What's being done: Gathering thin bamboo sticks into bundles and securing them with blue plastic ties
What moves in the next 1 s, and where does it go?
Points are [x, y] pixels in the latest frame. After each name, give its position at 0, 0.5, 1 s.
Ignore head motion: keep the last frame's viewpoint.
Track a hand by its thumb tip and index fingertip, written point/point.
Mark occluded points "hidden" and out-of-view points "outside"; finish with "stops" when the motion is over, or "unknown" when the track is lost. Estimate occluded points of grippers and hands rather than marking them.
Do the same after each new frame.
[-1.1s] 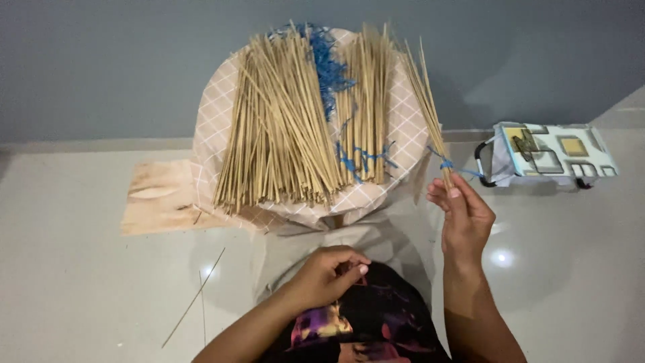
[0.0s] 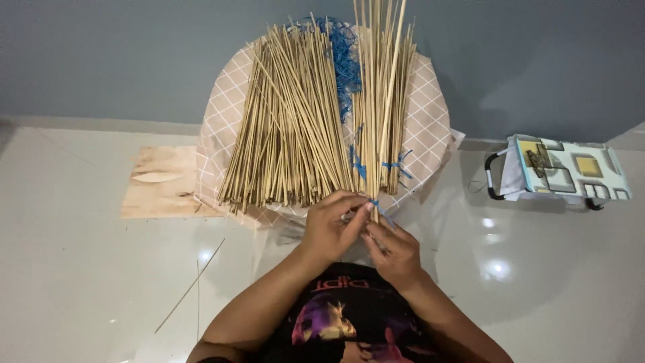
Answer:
small bamboo stick bundle with blue tie: [378, 113] [303, 116] [290, 126]
left hand: [370, 209]/[371, 205] [352, 190]/[356, 192] [343, 196]/[352, 189]
right hand: [367, 234]/[364, 220] [376, 222]/[375, 205] [373, 231]/[370, 211]

